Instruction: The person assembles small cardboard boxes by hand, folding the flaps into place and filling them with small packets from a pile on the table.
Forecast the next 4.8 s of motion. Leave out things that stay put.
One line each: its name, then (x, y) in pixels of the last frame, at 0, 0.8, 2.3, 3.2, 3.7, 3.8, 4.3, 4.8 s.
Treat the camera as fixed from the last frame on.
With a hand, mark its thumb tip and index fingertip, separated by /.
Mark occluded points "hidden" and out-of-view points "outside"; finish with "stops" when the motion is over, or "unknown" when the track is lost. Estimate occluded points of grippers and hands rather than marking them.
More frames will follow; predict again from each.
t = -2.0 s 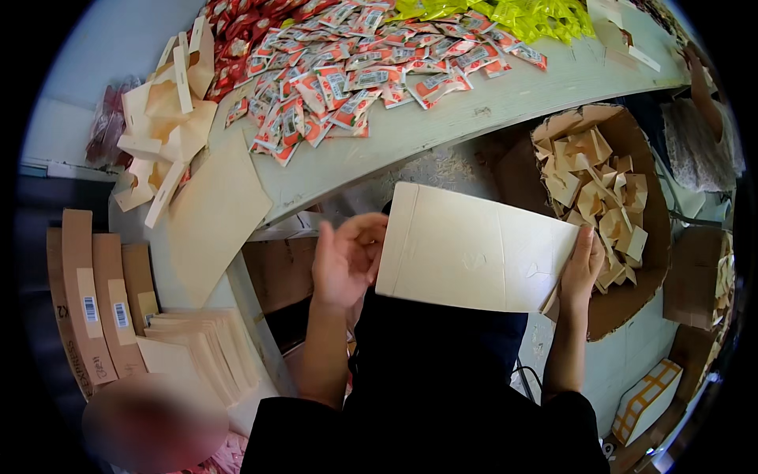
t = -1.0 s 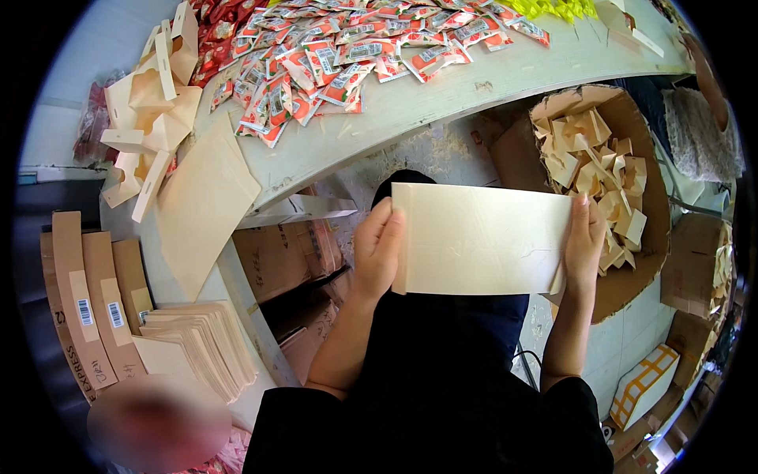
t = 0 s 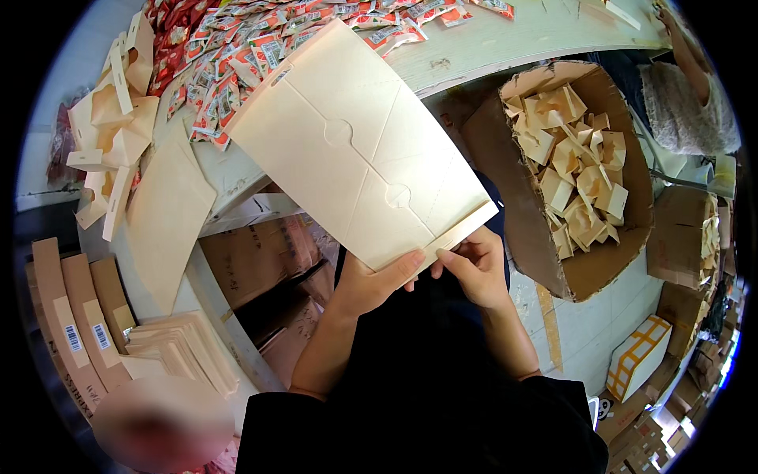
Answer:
cream cardboard box blank: (365, 160) (374, 173) (396, 225) (376, 234) (389, 220) (385, 222) (394, 219) (384, 266)
left hand: (419, 253)/(418, 232) (431, 266)/(432, 240) (376, 252)/(382, 226) (388, 254)/(389, 230) (344, 261)/(345, 221) (327, 258)/(339, 215) (363, 245)/(355, 212) (356, 206)/(404, 217)
right hand: (441, 250)/(435, 238) (495, 212)/(475, 222) (362, 289)/(384, 223) (384, 248)/(387, 222) (396, 250)/(398, 222) (400, 248)/(399, 228) (394, 257)/(405, 246) (371, 311)/(382, 293)

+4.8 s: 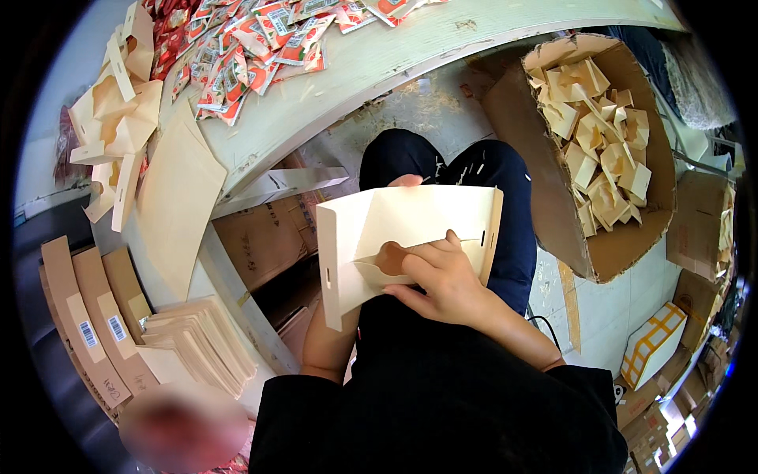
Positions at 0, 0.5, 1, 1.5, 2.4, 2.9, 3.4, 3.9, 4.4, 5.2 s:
cream cardboard box blank: (409, 243) (422, 239) (406, 237) (386, 224) (398, 221) (81, 53) (104, 41) stops
cream cardboard box blank: (180, 196) (180, 196) (180, 196) (180, 196) (180, 196) (180, 196) (177, 201) (223, 224) (413, 107) (355, 104)
left hand: (377, 180)/(430, 190) (400, 183)/(432, 217) (361, 237)/(386, 184) (370, 240)/(342, 180) (382, 256)/(338, 206) (61, 111)/(46, 161) (227, 217)/(186, 205) (202, 280)/(179, 267) (439, 272)/(412, 234) (431, 224)/(427, 199)
right hand: (395, 291)/(407, 272) (394, 292)/(386, 246) (396, 293)/(379, 256) (462, 254)/(485, 198) (426, 237)/(413, 202) (429, 260)/(419, 219) (436, 247)/(425, 226) (420, 275)/(412, 233) (480, 246)/(498, 227) (457, 214)/(462, 175)

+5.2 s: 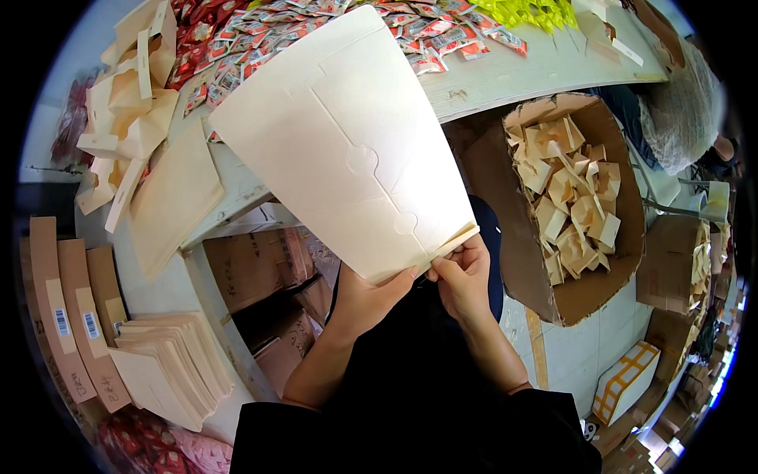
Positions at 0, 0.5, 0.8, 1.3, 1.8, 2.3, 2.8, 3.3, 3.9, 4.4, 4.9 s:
cream cardboard box blank: (355, 154) (353, 155) (352, 157) (354, 160) (394, 198) (452, 235) (454, 252) (479, 198) (417, 183) (404, 180) (414, 194)
left hand: (412, 265)/(409, 243) (410, 261)/(407, 240) (410, 261)/(406, 240) (411, 260)/(410, 238) (445, 290)/(440, 293) (345, 221)/(392, 223) (383, 244)/(416, 240) (435, 252)/(452, 235) (441, 275)/(439, 249) (434, 267)/(429, 236) (428, 280)/(422, 237)
right hand: (434, 259)/(440, 225) (433, 257)/(444, 223) (433, 257)/(443, 223) (433, 254)/(443, 221) (511, 216)/(486, 214) (552, 222)/(535, 237) (538, 215)/(524, 235) (445, 281)/(450, 260) (459, 277)/(461, 257) (455, 278)/(452, 266) (491, 252)/(485, 252)

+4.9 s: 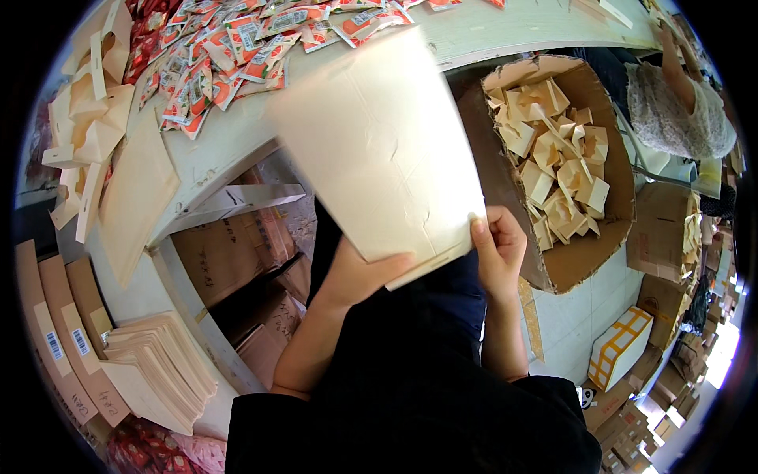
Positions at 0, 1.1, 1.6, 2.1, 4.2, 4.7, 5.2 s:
cream cardboard box blank: (385, 160) (396, 222) (398, 200) (391, 217) (367, 253) (364, 233) (355, 236)
left hand: (407, 255)/(398, 207) (384, 238)/(384, 217) (400, 241)/(395, 230) (352, 210)/(355, 186) (351, 246)/(351, 198) (351, 260)/(323, 202) (342, 239)/(316, 191)
right hand: (476, 221)/(469, 221) (439, 245)/(452, 217) (391, 244)/(413, 197) (399, 241)/(408, 252) (412, 280)/(400, 261) (396, 245)/(403, 232) (395, 257)/(401, 242)

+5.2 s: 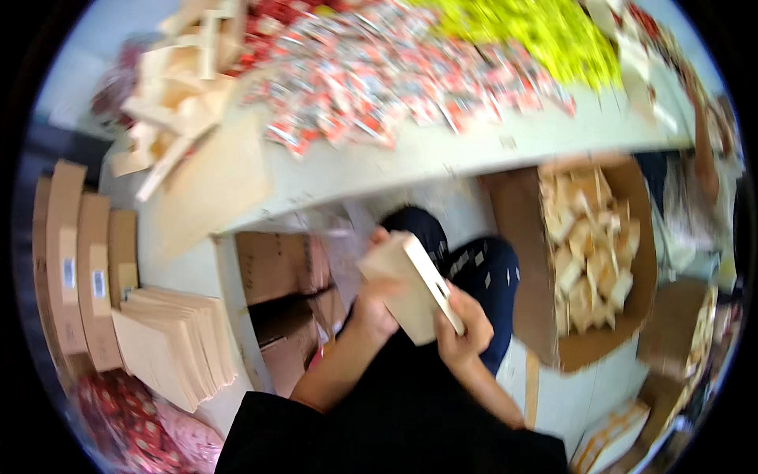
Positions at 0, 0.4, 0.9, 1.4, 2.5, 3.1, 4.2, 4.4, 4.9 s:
cream cardboard box blank: (409, 284) (407, 258) (162, 30) (174, 22) stops
cream cardboard box blank: (211, 184) (211, 184) (211, 184) (219, 184) (443, 246) (462, 190) (430, 191) (419, 192) (443, 189)
left hand: (402, 284)/(388, 239) (441, 300)/(447, 264) (166, 82)/(182, 65) (256, 232)/(225, 197) (441, 362)/(422, 309) (450, 310)/(424, 232) (451, 300)/(454, 282) (449, 301)/(452, 283) (475, 306)/(480, 289)
right hand: (441, 309)/(449, 297) (448, 285)/(445, 279) (458, 302)/(456, 294) (455, 306)/(452, 299) (491, 330)/(505, 324) (509, 291)/(547, 230) (469, 307)/(465, 296) (461, 306)/(458, 304) (513, 285)/(508, 268)

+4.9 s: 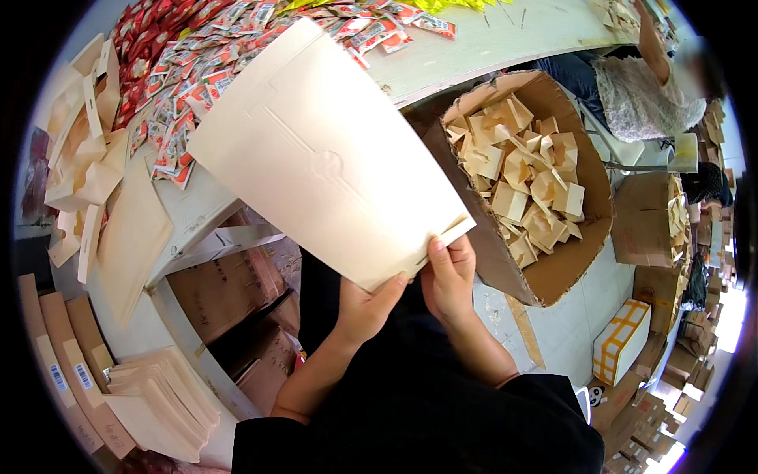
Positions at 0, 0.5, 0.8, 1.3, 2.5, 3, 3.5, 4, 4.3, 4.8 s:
cream cardboard box blank: (332, 164) (372, 243) (387, 251) (391, 164) (335, 179) (397, 209) (377, 245) (368, 253) (374, 250) (371, 235)
left hand: (403, 271)/(401, 252) (259, 249)/(306, 220) (312, 253)/(346, 246) (355, 250)/(355, 224) (375, 266)/(370, 247) (402, 297)/(399, 273) (374, 287)/(389, 266) (372, 272)/(370, 241) (365, 260)/(364, 237) (375, 267)/(359, 243)
right hand: (436, 237)/(426, 221) (493, 217)/(475, 225) (498, 214)/(475, 212) (401, 256)/(399, 240) (394, 277)/(389, 265) (417, 251)/(458, 185) (377, 279)/(423, 200) (399, 260)/(422, 209) (427, 253)/(430, 230) (373, 270)/(385, 229)

